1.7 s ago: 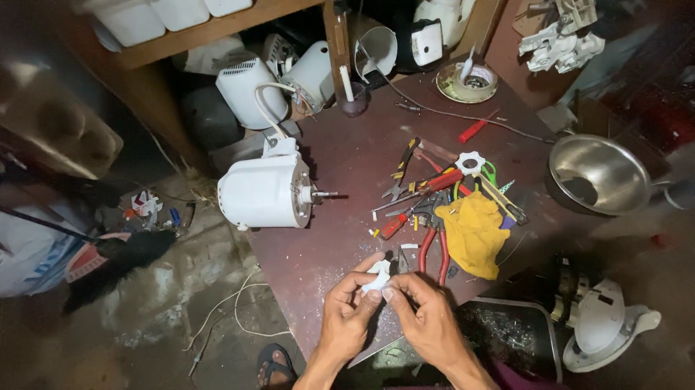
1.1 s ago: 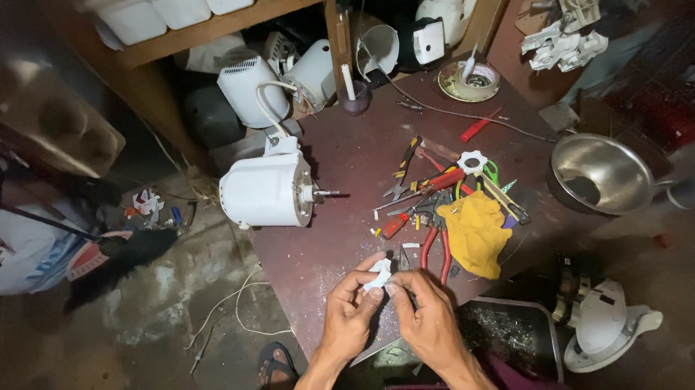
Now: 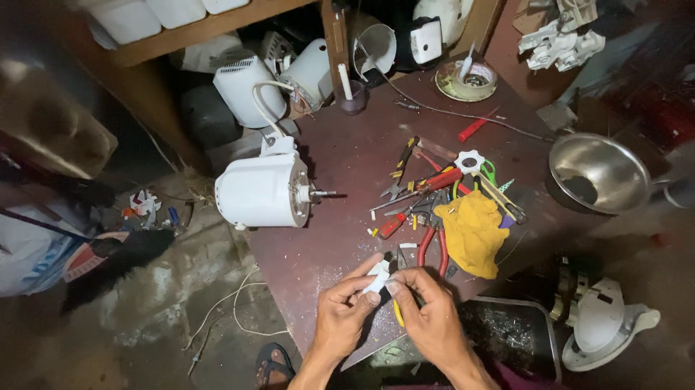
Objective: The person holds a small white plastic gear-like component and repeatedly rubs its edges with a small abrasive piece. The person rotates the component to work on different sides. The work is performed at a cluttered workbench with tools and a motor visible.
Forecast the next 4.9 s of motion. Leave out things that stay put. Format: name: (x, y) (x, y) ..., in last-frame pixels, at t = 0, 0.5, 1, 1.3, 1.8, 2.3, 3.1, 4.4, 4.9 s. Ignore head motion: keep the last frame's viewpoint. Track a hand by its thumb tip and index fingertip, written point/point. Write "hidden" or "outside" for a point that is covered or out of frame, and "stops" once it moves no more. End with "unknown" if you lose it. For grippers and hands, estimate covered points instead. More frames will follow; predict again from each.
right hand: (395, 286)/(392, 287) (384, 293)/(378, 293) (391, 291)/(386, 286) (383, 296)/(377, 298) (396, 285)/(396, 281) (395, 284)/(396, 279) (395, 281)/(393, 279) (387, 280)/(385, 283) (391, 280)/(390, 277)

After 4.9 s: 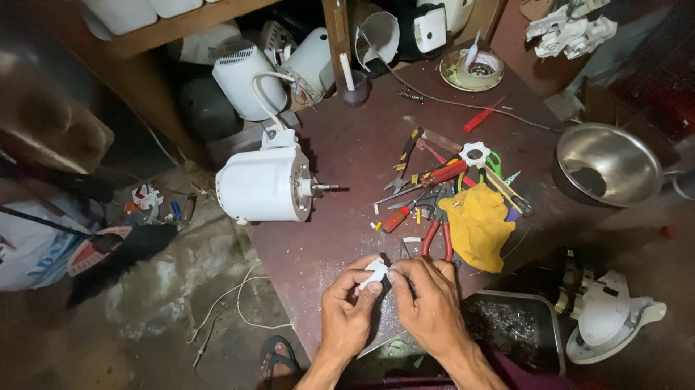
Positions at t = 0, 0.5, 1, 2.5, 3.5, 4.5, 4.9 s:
white plastic gear-like ring: (374, 273) (372, 273) (371, 270) (364, 279) (359, 278) (353, 271) (370, 269)
small gray abrasive piece: (390, 271) (385, 275) (383, 275) (389, 281) (401, 277) (370, 276) (382, 272)
left hand: (379, 281)/(382, 276) (378, 281)/(381, 276) (377, 280)/(381, 272) (381, 298)/(350, 257) (359, 279)/(366, 268) (340, 281)/(349, 268) (367, 284)/(371, 271)
right hand: (395, 275)/(394, 272) (388, 281)/(384, 277) (384, 275)/(381, 278) (394, 296)/(385, 274) (411, 298)/(403, 264) (376, 286)/(371, 268) (390, 280)/(388, 271)

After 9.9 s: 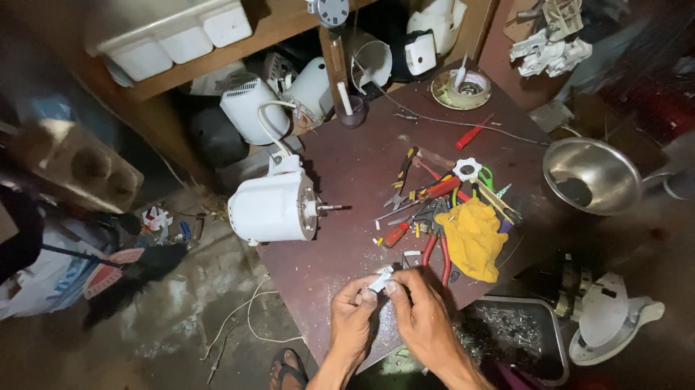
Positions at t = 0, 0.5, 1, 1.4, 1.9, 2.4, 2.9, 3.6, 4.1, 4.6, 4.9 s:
white plastic gear-like ring: (379, 281) (378, 282) (370, 284) (368, 287) stops
left hand: (375, 295)/(379, 279) (376, 291)/(384, 275) (377, 287)/(370, 271) (373, 288)/(370, 274) (381, 298)/(375, 287) (384, 302)/(377, 292) (383, 300)/(376, 293) (382, 299)/(374, 289) stops

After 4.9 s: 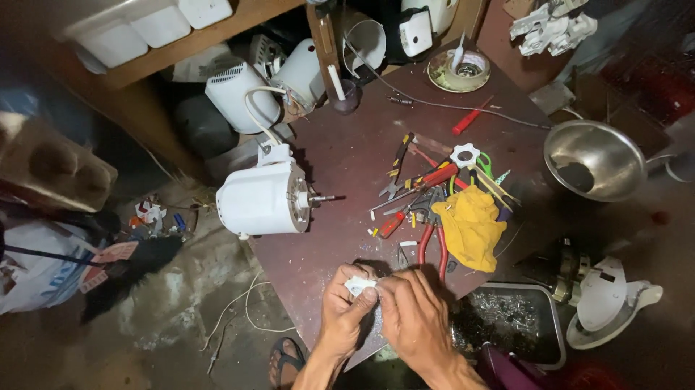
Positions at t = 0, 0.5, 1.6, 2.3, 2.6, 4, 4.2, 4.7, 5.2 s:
small gray abrasive piece: (377, 285) (378, 284) (378, 286) (392, 271) (388, 273) (376, 278) stops
left hand: (374, 291)/(367, 282) (373, 293)/(367, 283) (374, 290)/(366, 281) (374, 280)/(369, 274) (372, 276)/(370, 270) (379, 285)/(372, 271) (379, 285)/(376, 271) (380, 286)/(382, 278) (378, 286)/(378, 272)
right hand: (381, 292)/(383, 287) (384, 289)/(384, 287) (382, 290)/(381, 291) (397, 275)/(396, 274) (396, 278)/(396, 274) (381, 286)/(381, 283) (380, 286)/(378, 280) (382, 290)/(385, 292) (383, 286)/(379, 281)

